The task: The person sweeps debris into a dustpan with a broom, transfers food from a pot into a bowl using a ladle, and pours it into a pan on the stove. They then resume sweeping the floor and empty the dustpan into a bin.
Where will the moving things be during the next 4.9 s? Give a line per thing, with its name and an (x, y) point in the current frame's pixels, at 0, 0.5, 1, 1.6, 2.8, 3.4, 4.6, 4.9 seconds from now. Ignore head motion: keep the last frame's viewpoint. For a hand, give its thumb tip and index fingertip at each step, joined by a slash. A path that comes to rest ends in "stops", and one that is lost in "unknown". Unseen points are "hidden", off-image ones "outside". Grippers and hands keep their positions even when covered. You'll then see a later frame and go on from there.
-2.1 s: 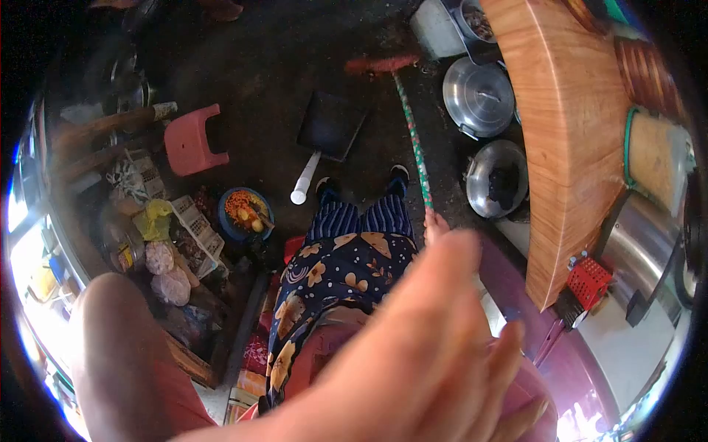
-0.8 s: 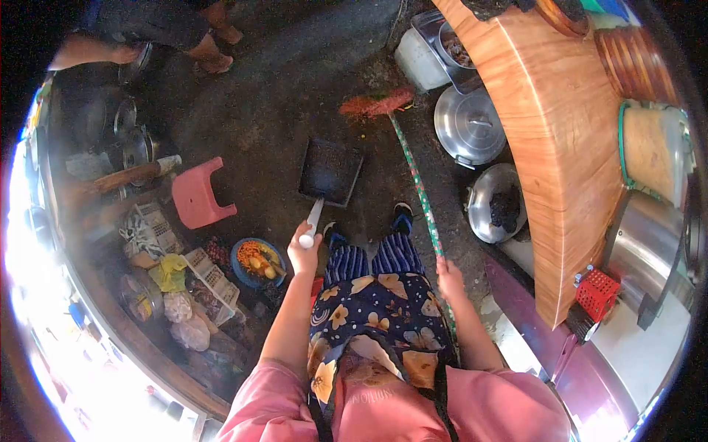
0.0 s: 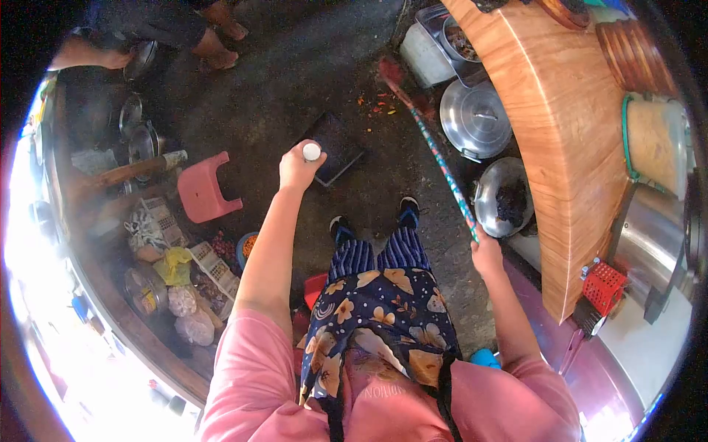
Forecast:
red broom with patterned handle: (436, 152) (411, 172) (397, 189) (386, 163) (397, 211) (380, 193) (287, 240) (364, 310)
black dustpan with white handle: (334, 149) (330, 139) (318, 151) (307, 165) (279, 191) (263, 205) (301, 304) (312, 324)
left hand: (322, 156)/(315, 149) (322, 158)/(314, 153) (315, 171)/(304, 166) (298, 189)/(290, 188) (274, 222)/(264, 215) (261, 242)/(252, 237) (321, 324)/(319, 327) (325, 334)/(324, 335)
right hand: (474, 243)/(479, 221) (476, 259)/(473, 231) (467, 257)/(456, 230) (454, 214)/(440, 191) (428, 280)/(429, 255) (420, 259)/(417, 231) (348, 240)/(327, 229) (439, 314)/(414, 305)

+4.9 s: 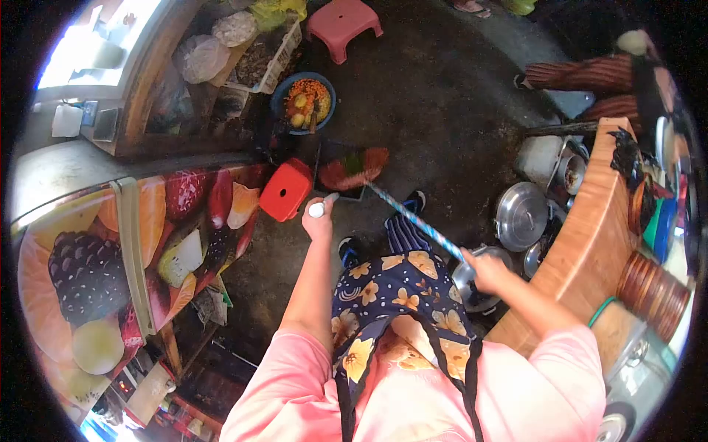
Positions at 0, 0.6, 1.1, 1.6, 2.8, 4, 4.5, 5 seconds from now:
red broom with patterned handle: (409, 217) (398, 281) (417, 281) (385, 336) (180, 289) hidden hidden hidden
black dustpan with white handle: (338, 177) (345, 231) (338, 257) (323, 265) (235, 292) hidden hidden hidden
left hand: (330, 200)/(322, 201) (321, 255)/(316, 246) (307, 279)/(300, 273) (291, 293)/(286, 282) (208, 304)/(198, 293) unknown
right hand: (480, 275)/(466, 250) (414, 340)/(413, 320) (422, 330)/(427, 309) (382, 398)/(391, 380) (191, 293)/(195, 292) (523, 42)/(518, 45) (575, 53)/(571, 53) (601, 90)/(597, 92)

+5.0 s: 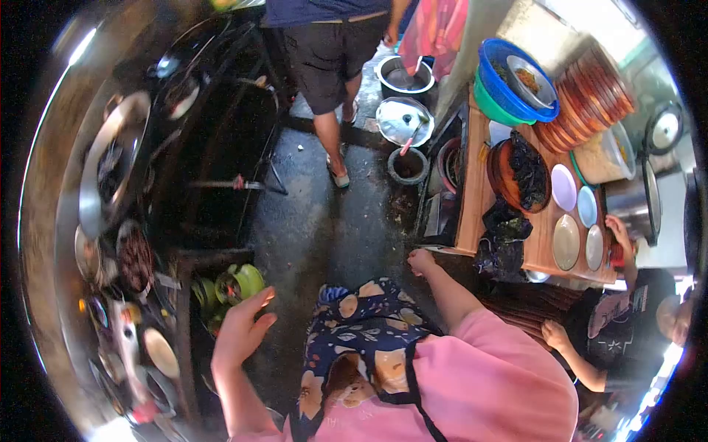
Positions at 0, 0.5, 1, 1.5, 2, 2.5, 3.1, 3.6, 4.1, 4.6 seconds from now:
faceted steel lid with black knob: (404, 122) (404, 122) (404, 122) (398, 119) (405, 157) stops
metal ladle with pink handle: (414, 134) (414, 134) (416, 128) (437, 133) (431, 136) (428, 140) (372, 105) (301, 104) (152, 229) (70, 324)
white bowl of cooked greens and spices: hidden hidden hidden hidden (403, 114) (404, 114) (359, 91) (267, 94) (116, 237) (67, 346)
left hand: (273, 318)/(270, 289) (354, 145)/(354, 143) (397, 127)/(397, 120) (399, 115)/(401, 111) (408, 159)/(408, 155) (393, 124)/(392, 126) (345, 111)/(344, 112) (267, 144)/(264, 144) (150, 297)/(148, 296) (94, 372)/(93, 371)
right hand: (410, 261)/(409, 260) (406, 191)/(407, 192) (402, 142)/(413, 141) (416, 152)/(422, 148) (415, 152)/(421, 153) (418, 158)/(424, 156) (382, 120)/(383, 110) (358, 93)/(343, 87) (191, 182)/(168, 186) (81, 309)/(74, 309)

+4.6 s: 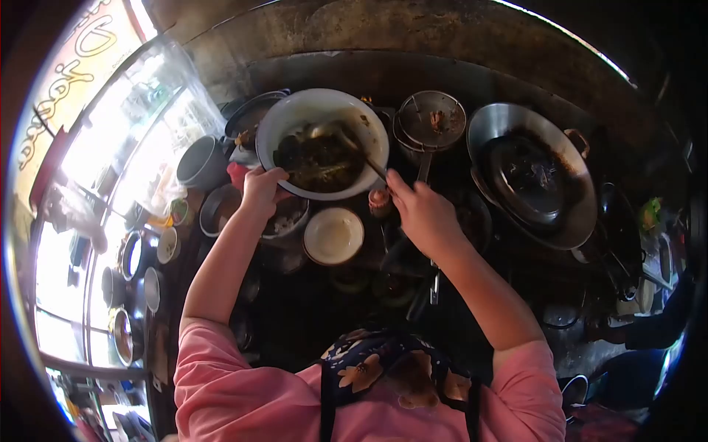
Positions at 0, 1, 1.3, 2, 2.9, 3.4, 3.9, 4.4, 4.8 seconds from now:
metal ladle with pink handle: (365, 158) (341, 114) (319, 116) (317, 111) (317, 111) (318, 110) (328, 98) (339, 97) (347, 97)
white bowl of cooked greens and spices: (322, 144) (320, 72) (318, 76) (327, 77) (327, 73) (313, 77) (297, 83) stops
left hand: (284, 172)/(284, 166) (299, 89)/(300, 88) (299, 89)/(300, 90) (314, 83)/(308, 85) (318, 83)/(314, 82) (296, 91)/(294, 91) (284, 104)/(284, 102) (284, 102)/(284, 102) (289, 100)/(288, 101)
right hand: (401, 200)/(395, 175) (332, 140)/(337, 125) (319, 139)/(326, 128) (311, 132)/(318, 129) (310, 133)/(318, 127) (318, 130)/(322, 123) (351, 113)/(344, 106) (374, 121)/(362, 109) (374, 127)/(365, 111)

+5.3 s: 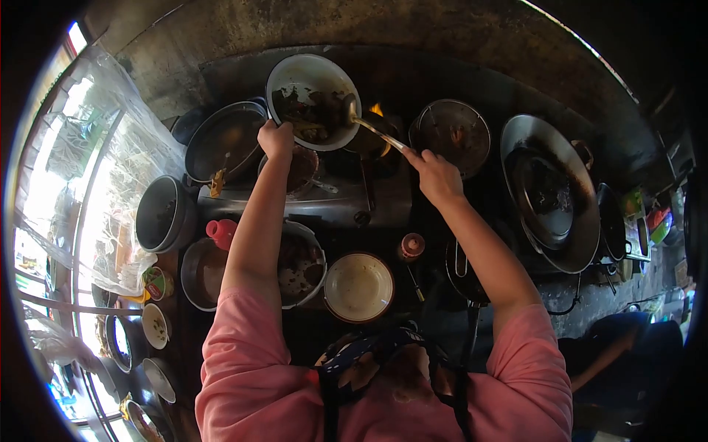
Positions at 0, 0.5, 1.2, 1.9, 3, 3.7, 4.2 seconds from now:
metal ladle with pink handle: (378, 133) (401, 139) (359, 118) (375, 151) (380, 153) (379, 159) (376, 161)
white bowl of cooked greens and spices: (313, 102) (295, 103) (316, 113) (324, 117) (268, 124) (274, 121) (288, 123)
left hand: (285, 125)/(282, 125) (272, 133)/(271, 130) (289, 147)/(289, 140) (294, 146)/(295, 140) (248, 159)/(247, 155) (247, 162)/(246, 157) (255, 165)/(254, 158)
right hand: (426, 169)/(408, 150) (439, 189)/(433, 166) (403, 157)/(398, 140) (436, 163)/(421, 171) (399, 176)/(398, 178) (395, 166)/(392, 176) (391, 165)/(381, 179)

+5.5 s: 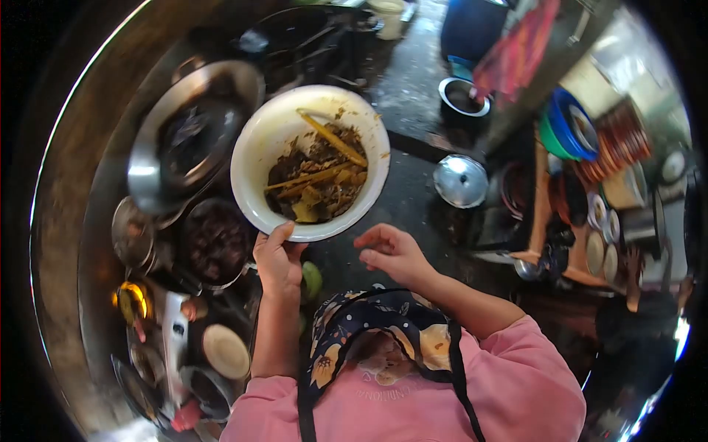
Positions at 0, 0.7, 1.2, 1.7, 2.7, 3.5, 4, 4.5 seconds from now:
faceted steel lid with black knob: (460, 181) (460, 181) (460, 181) (442, 170) (443, 132) stops
white bowl of cooked greens and spices: (310, 162) (358, 116) (394, 90) (413, 107) hidden hidden hidden hidden
left hand: (259, 235)/(256, 230) (326, 147)/(324, 143) (374, 108)/(371, 105) (405, 116)/(403, 115) (408, 149)/(401, 153) (581, 118)/(582, 120) (646, 203)/(646, 216) (568, 424)/(560, 432)
right hand: (336, 264)/(333, 251) (297, 238)/(292, 216) (481, 95)/(477, 92) (444, 165)/(450, 161) (451, 124)/(454, 123) (462, 195)/(461, 192) (457, 266)/(453, 266) (414, 352)/(412, 350)

